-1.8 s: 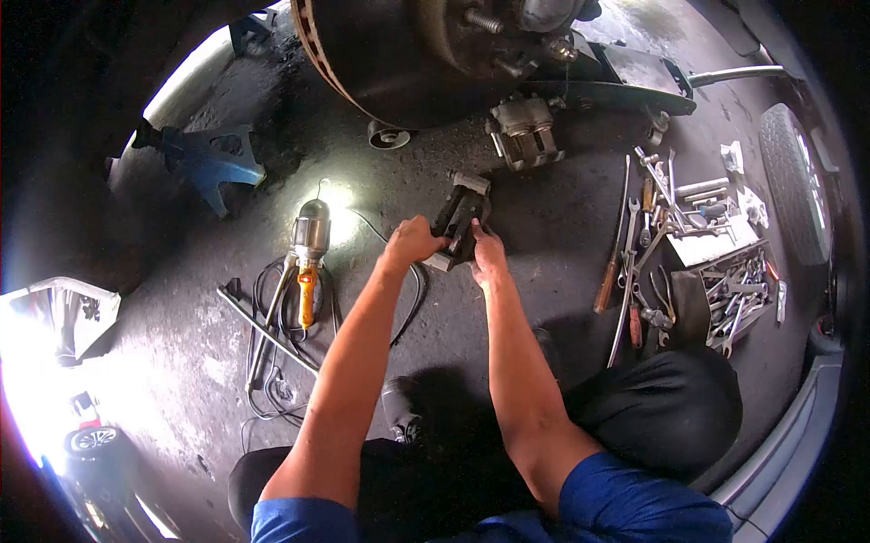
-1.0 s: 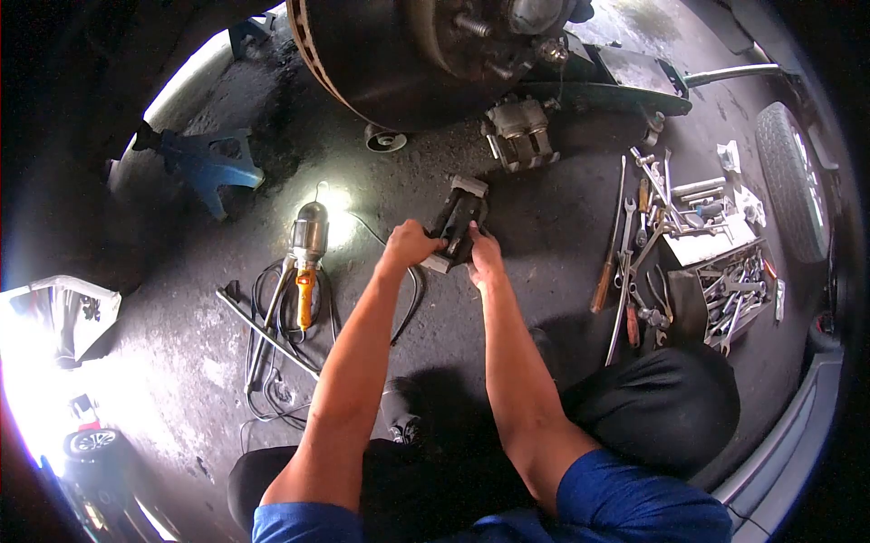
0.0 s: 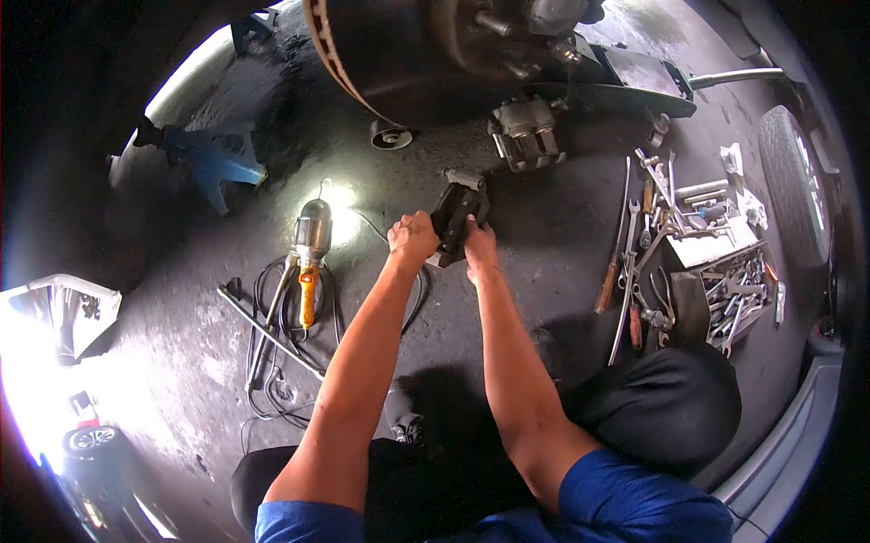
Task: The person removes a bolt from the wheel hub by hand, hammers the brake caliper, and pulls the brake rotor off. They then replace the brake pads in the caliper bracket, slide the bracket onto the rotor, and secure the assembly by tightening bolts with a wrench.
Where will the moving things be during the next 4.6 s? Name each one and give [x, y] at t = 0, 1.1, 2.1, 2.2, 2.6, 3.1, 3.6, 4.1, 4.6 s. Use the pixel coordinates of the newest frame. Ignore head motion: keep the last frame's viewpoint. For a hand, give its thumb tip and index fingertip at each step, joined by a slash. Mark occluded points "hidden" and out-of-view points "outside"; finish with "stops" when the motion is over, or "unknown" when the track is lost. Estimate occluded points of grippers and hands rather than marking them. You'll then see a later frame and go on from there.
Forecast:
metal brake caliper bracket: [458, 216] [459, 218] [460, 209] [458, 212] [443, 207] [444, 208] [441, 210] [452, 215] [447, 218]
left hand: [430, 237]/[422, 230] [440, 235]/[424, 230] [463, 203]/[448, 203] [456, 202]/[445, 202] [435, 203]/[429, 194] [432, 201]/[428, 189] [428, 194]/[419, 191] [445, 231]/[430, 226] [408, 198]/[399, 210]
right hand: [472, 214]/[468, 215] [477, 217]/[472, 220] [467, 212]/[466, 213] [466, 213]/[464, 212] [449, 208]/[450, 204] [446, 207]/[451, 205] [449, 209]/[450, 206] [463, 215]/[460, 211] [465, 217]/[464, 214]

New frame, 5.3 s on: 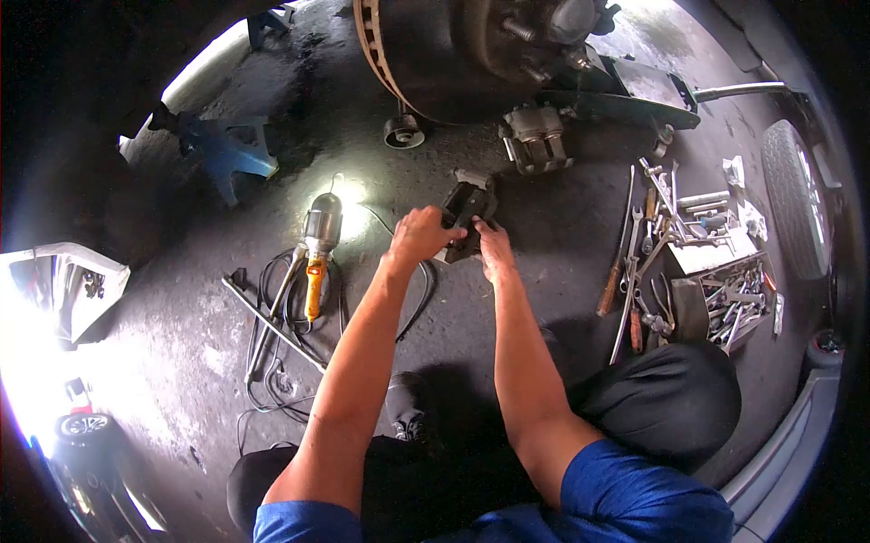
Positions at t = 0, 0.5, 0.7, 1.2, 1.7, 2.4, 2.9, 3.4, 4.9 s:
dark brake pad: [450, 210] [435, 201] [434, 202] [457, 211] [463, 213] [455, 209] [447, 205] [438, 206] [439, 204]
left hand: [458, 230]/[445, 221] [440, 225]/[429, 216] [440, 227]/[424, 213] [462, 259]/[450, 240] [469, 259]/[456, 244] [461, 253]/[443, 236] [452, 246]/[433, 231] [422, 231]/[423, 251] [405, 231]/[415, 253]
right hand: [474, 218]/[472, 216] [458, 209]/[460, 206] [458, 210]/[459, 210] [489, 218]/[499, 228] [496, 208]/[500, 217] [506, 206]/[512, 213] [483, 206]/[485, 208] [479, 201]/[482, 204] [474, 163]/[476, 171]

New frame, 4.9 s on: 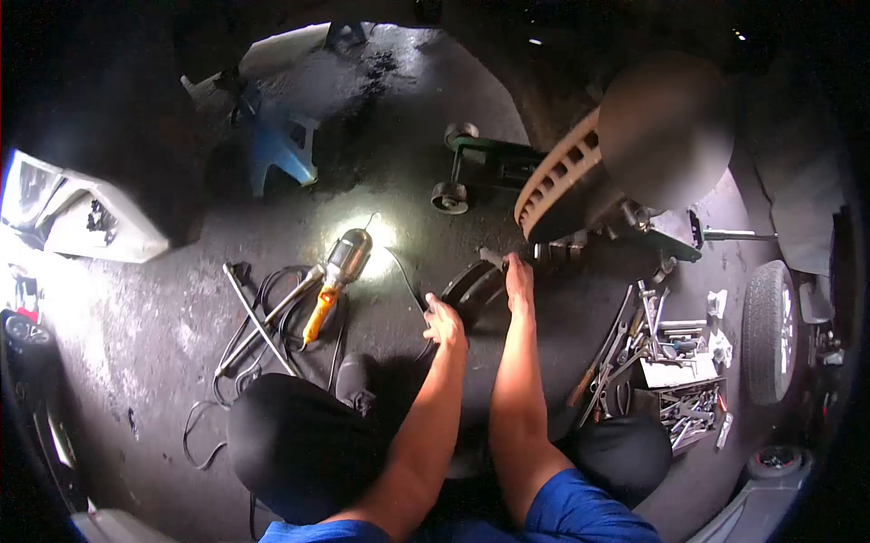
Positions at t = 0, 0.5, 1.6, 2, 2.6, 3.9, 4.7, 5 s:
metal brake caliper bracket: [474, 285] [465, 270] [384, 160] [431, 154] [476, 177] [488, 191] [505, 191] [515, 186]
dark brake pad: [465, 278] [454, 264] [437, 199] [418, 133] [459, 152] [476, 165] [492, 172] [499, 167]
left hand: [429, 293]/[427, 312] [417, 289]/[433, 288] [334, 174]/[362, 157] [366, 182]/[396, 172] [395, 203]/[445, 177] [418, 204]/[470, 184] [428, 207]/[488, 189] [435, 202]/[496, 186]
right hand: [509, 254]/[504, 259] [488, 233]/[505, 232] [387, 93]/[463, 76] [446, 76]/[520, 36] [511, 130]/[575, 67] [504, 176]/[555, 99] [523, 188]/[569, 106] [546, 174]/[594, 102]

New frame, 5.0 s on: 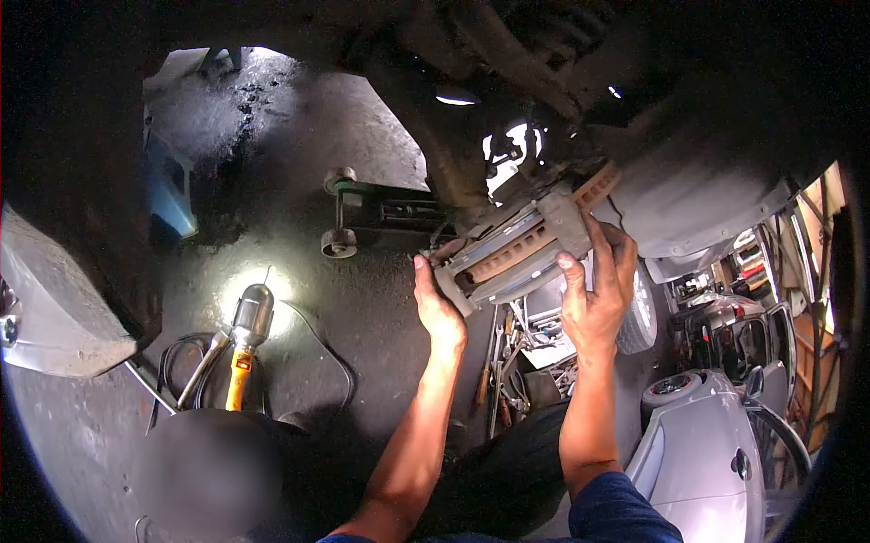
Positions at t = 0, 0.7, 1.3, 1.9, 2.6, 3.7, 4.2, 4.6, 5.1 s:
metal brake caliper bracket: [508, 252] [517, 246] [525, 244] stops
dark brake pad: [495, 239] [503, 227] [510, 227] [511, 226] hidden hidden hidden hidden hidden
left hand: [416, 262]/[454, 243] [422, 255]/[445, 232] [430, 250]/[459, 233] [433, 252]/[462, 233] [451, 268]/[448, 246] [443, 252]/[449, 274] [450, 272]/[458, 274] [453, 273]/[454, 270] [452, 277]/[463, 286]
right hand: [558, 254]/[588, 218] [572, 239]/[595, 210] [577, 234]/[599, 204] [578, 231]/[599, 207] [587, 236]/[611, 211] [589, 235]/[610, 210] [582, 236]/[607, 210] [579, 242]/[606, 217] [567, 240]/[592, 214]

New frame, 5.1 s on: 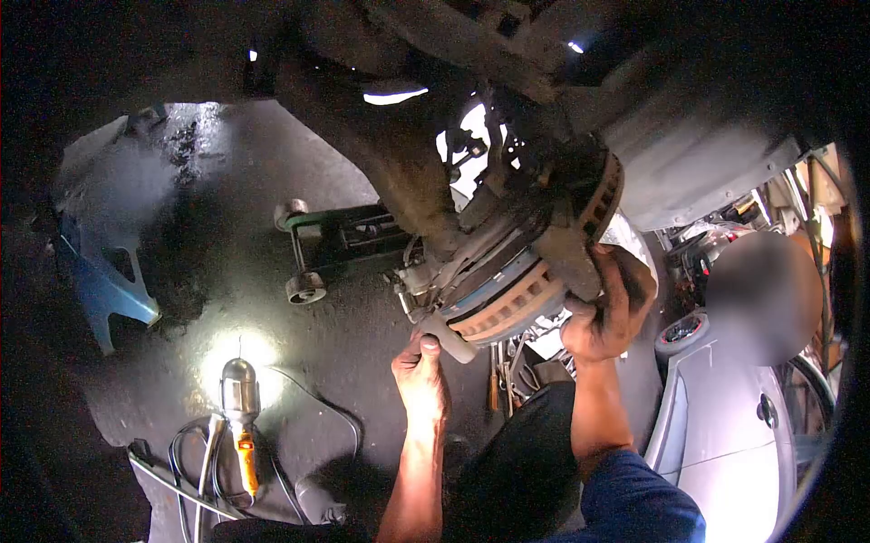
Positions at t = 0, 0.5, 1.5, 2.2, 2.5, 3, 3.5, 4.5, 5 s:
metal brake caliper bracket: [508, 286] [506, 291] [508, 282] [533, 267] [527, 266] [528, 269] [504, 285] stops
left hand: [429, 342]/[446, 336] [427, 340]/[445, 333] [433, 336]/[443, 344] [558, 342]/[492, 273] [535, 321]/[485, 267] [528, 326]/[483, 269] [398, 325]/[393, 311] unknown
right hand: [569, 297]/[598, 248] [565, 300]/[601, 245] [499, 338]/[462, 345] [510, 329]/[486, 337] [535, 328]/[484, 311] [536, 321]/[485, 300] [538, 321]/[466, 322] stops

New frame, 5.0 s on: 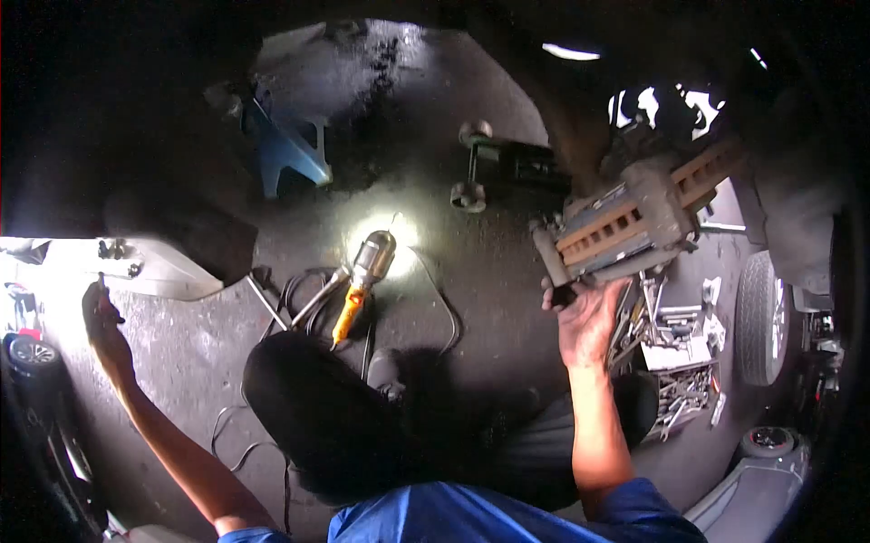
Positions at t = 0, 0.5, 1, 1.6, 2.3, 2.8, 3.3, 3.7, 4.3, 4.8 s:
metal brake caliper bracket: [614, 228] [604, 239] [612, 218] [612, 209] [622, 245] [630, 270] [626, 272] [627, 274] [623, 266] [623, 254]
steel mounting bolt: [102, 278] [371, 337] hidden hidden [533, 190] [563, 198] stops
left hand: [104, 300]/[100, 284] [374, 345]/[376, 334] [387, 346]/[391, 333] [485, 201]/[453, 202] [536, 178]/[534, 174] [565, 189]/[564, 180] [563, 192]/[564, 194] [558, 186]/[563, 189] stops
right hand: [632, 279]/[577, 253] [622, 278]/[574, 255] [629, 277]/[568, 262] [632, 279]/[581, 258] [632, 284]/[584, 259] [620, 280]/[576, 266] [624, 288]/[570, 269] [621, 283]/[571, 270] [617, 279]/[569, 266] [617, 276]/[574, 257]

